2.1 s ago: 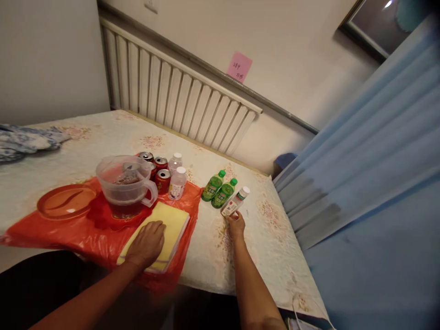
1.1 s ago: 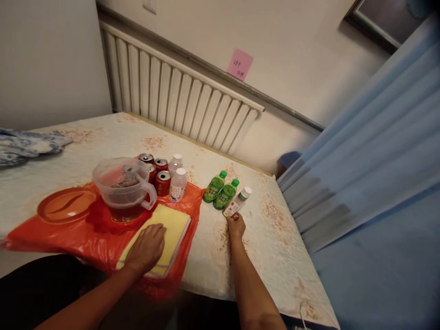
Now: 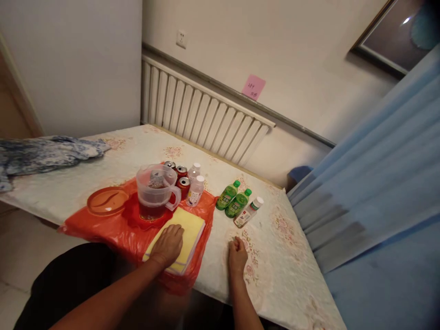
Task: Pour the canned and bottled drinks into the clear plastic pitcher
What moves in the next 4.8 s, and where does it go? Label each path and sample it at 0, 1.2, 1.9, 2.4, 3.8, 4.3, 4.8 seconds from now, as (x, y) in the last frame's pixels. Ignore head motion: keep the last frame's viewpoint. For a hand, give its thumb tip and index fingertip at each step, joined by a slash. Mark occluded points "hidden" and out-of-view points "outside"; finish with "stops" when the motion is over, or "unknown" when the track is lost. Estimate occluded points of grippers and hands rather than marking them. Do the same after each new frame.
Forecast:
clear bottle with yellow lemon label: (195, 192) (195, 192) (195, 192) (195, 190) (195, 227) (192, 233) (191, 233)
white bottle cap: (200, 179) (200, 179) (200, 179) (200, 180) (202, 202) hidden hidden
left hand: (180, 236)/(184, 234) (188, 226)/(193, 226) (186, 227)/(192, 228) (187, 227)/(194, 223) (183, 238)/(188, 219) (175, 248)/(188, 218) (172, 249)/(187, 221)
right hand: (233, 242)/(234, 238) (215, 243)/(217, 239) (217, 221)/(220, 218) (195, 184)/(199, 175) (200, 202)/(204, 197) (181, 213)/(186, 222) (187, 216)/(189, 218)

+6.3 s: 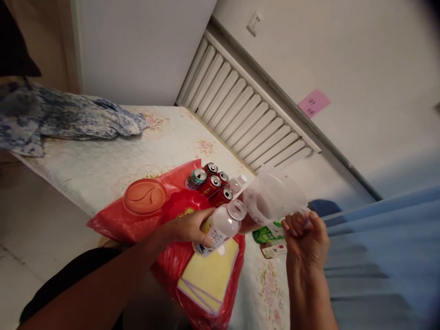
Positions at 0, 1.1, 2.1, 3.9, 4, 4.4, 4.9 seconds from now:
clear plastic pitcher: (269, 200) (267, 237) (269, 237) (271, 239) (271, 239) (261, 238) (262, 231)
clear bottle with yellow lemon label: (220, 226) (215, 212) (215, 214) hidden (215, 214) (214, 213) (210, 203)
left hand: (214, 249)/(225, 219) (207, 228)/(213, 208) (208, 229)/(214, 210) unknown
right hand: (308, 211)/(308, 227) (305, 217)/(310, 238) (298, 209)/(306, 227) (295, 209)/(306, 228) (296, 209)/(306, 229) (295, 217)/(301, 237) (303, 219)/(306, 243)

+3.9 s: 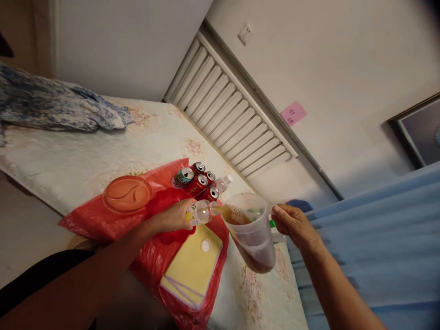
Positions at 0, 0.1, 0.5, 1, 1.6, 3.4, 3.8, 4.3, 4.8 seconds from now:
clear plastic pitcher: (251, 232) (251, 232) (243, 232) (244, 226) (206, 200) (195, 202) stops
clear bottle with yellow lemon label: hidden (201, 213) (200, 211) (197, 202) (176, 176) (211, 275) (223, 292) (231, 301) (230, 302)
white bottle cap: (205, 246) (205, 246) (205, 246) (205, 246) (205, 246) (247, 265) (269, 290) (276, 307) (274, 309)
right hand: (273, 206)/(281, 223) (273, 206)/(281, 223) (272, 212)/(277, 230) (279, 215)/(281, 235) (245, 200)/(241, 216) (246, 274)/(245, 251) (270, 303)/(267, 276) (273, 320)/(274, 298) (269, 320)/(264, 300)

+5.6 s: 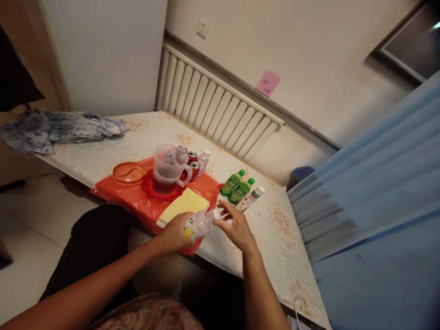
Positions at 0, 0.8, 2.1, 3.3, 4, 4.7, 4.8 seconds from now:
clear bottle with yellow lemon label: (197, 225) (199, 217) (254, 226) (256, 211) stops
white bottle cap: (217, 214) (215, 200) (272, 219) (267, 202) stops
left hand: (191, 239)/(196, 222) (199, 229)/(201, 209) (195, 210)/(196, 203) stops
right hand: (213, 218)/(215, 204) (210, 222)/(217, 203) (255, 228)/(260, 221) (252, 216)/(257, 212) (248, 219)/(252, 217) stops

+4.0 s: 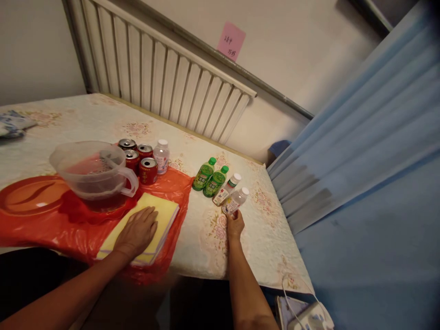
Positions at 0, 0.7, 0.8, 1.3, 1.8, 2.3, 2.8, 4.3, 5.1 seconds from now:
clear bottle with yellow lemon label: (234, 202) (234, 201) (234, 201) (235, 202) (235, 202) (235, 201) (235, 201) (234, 202) (213, 202)

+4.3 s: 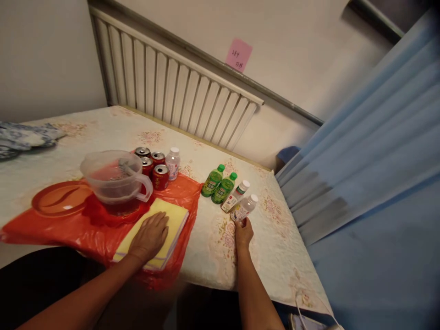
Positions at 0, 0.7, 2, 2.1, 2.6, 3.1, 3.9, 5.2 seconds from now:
clear plastic pitcher: (115, 182) (115, 182) (115, 182) (115, 182) (115, 182) (115, 182) (115, 182) (145, 156)
clear bottle with yellow lemon label: (243, 209) (223, 209) stops
clear bottle with pink peach label: (173, 164) (173, 164) (182, 189) (177, 200) (177, 225) (175, 230) (169, 233) (147, 211)
white bottle cap: (174, 150) (174, 150) (191, 172) (185, 183) (162, 204) (179, 196) hidden hidden
left hand: (166, 227)/(169, 218) (167, 225)/(168, 224) (167, 220)/(167, 199) (168, 224)/(166, 198) (158, 240)/(167, 220) (147, 250)/(165, 225) (135, 256)/(161, 226) (106, 235)/(141, 205)

